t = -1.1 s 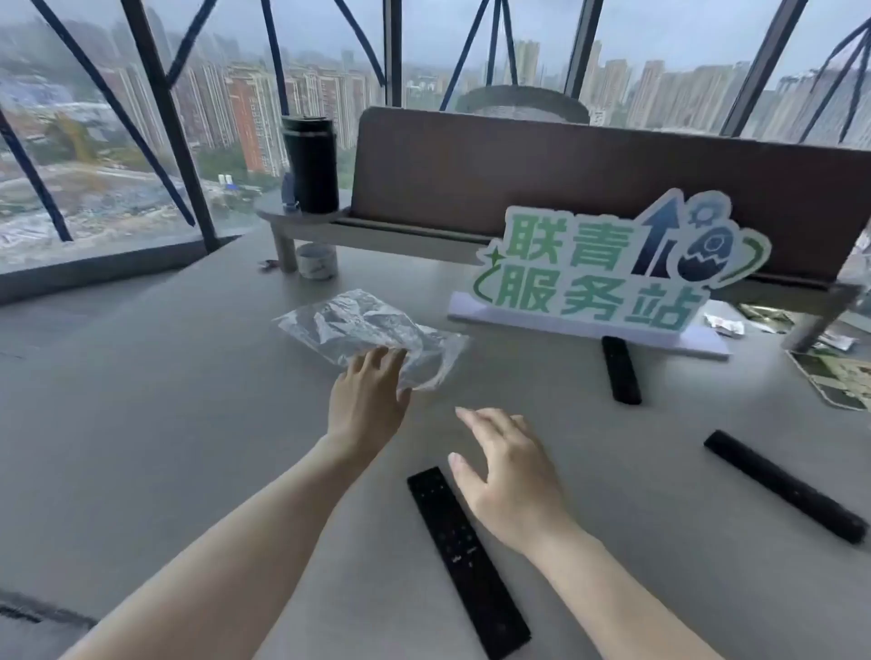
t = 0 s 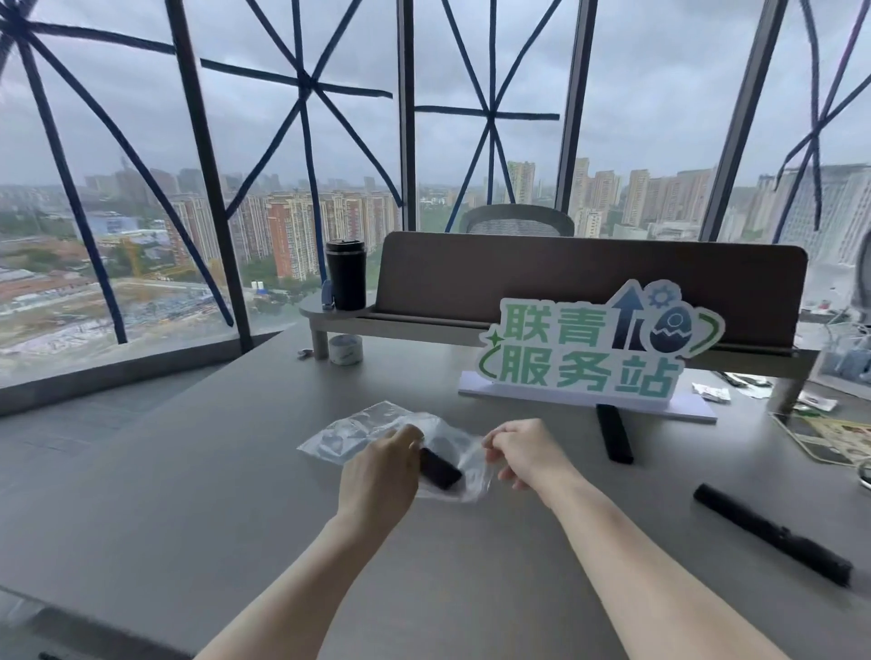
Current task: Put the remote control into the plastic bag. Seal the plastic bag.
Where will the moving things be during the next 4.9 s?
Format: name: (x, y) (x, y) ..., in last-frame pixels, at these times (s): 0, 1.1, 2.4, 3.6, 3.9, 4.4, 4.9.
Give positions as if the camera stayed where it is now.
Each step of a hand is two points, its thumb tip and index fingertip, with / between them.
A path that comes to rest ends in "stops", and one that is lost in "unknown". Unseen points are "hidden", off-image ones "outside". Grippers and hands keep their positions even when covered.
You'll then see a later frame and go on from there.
clear plastic zip bag: (401, 449) (469, 429) (510, 464) (515, 461) (533, 422) (589, 468) (611, 469)
black remote control: (614, 433) (641, 384) (555, 479) hidden hidden hidden hidden
black remote control: (772, 533) (772, 533) (717, 504) hidden hidden hidden hidden
left hand: (410, 445)/(416, 444) (526, 361)/(526, 387) (558, 430)/(563, 431) (452, 468)/(473, 444) (481, 311)/(478, 305) (490, 366)/(484, 377) (561, 344)/(561, 355)
right hand: (500, 447)/(483, 455) (670, 399)/(669, 408) (713, 508)/(719, 521) (599, 442)/(578, 433) (637, 326)/(620, 324) (662, 343)/(667, 368) (574, 347)/(578, 346)

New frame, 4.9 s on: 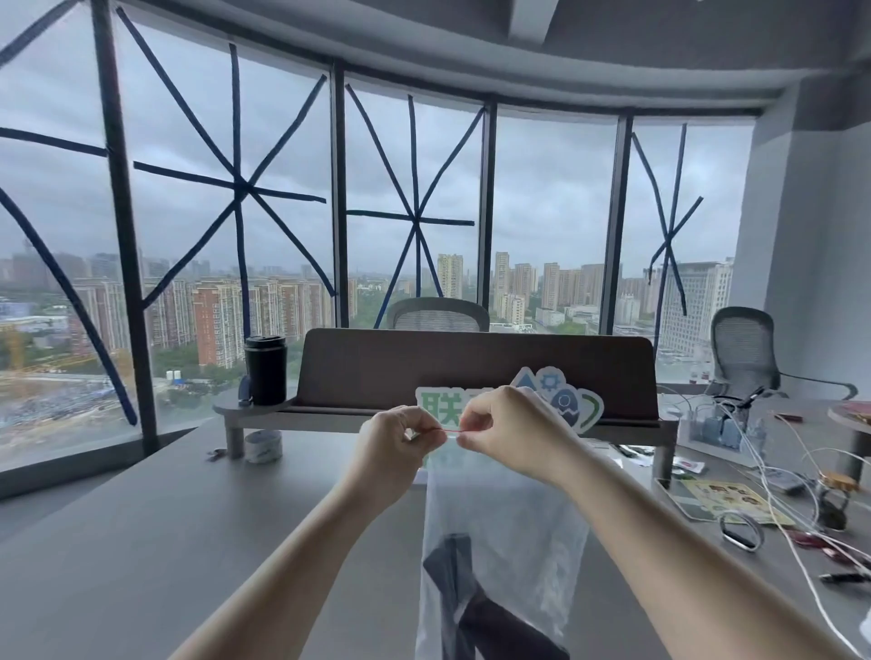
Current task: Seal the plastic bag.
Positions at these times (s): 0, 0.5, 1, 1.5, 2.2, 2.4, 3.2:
clear plastic zip bag: (498, 547) (498, 539) (499, 540) (469, 539) (393, 526) (370, 524) (297, 508)
left hand: (445, 433)/(442, 444) (447, 426)/(444, 434) (444, 427)/(440, 436) (404, 420)/(406, 429) (316, 409)/(318, 420) (298, 412)/(301, 418) (229, 509)/(237, 516)
right hand: (454, 436)/(459, 434) (452, 431)/(460, 439) (449, 426)/(458, 441) (475, 425)/(478, 439) (471, 418)/(481, 435) (436, 405)/(451, 421) (342, 539)/(349, 538)

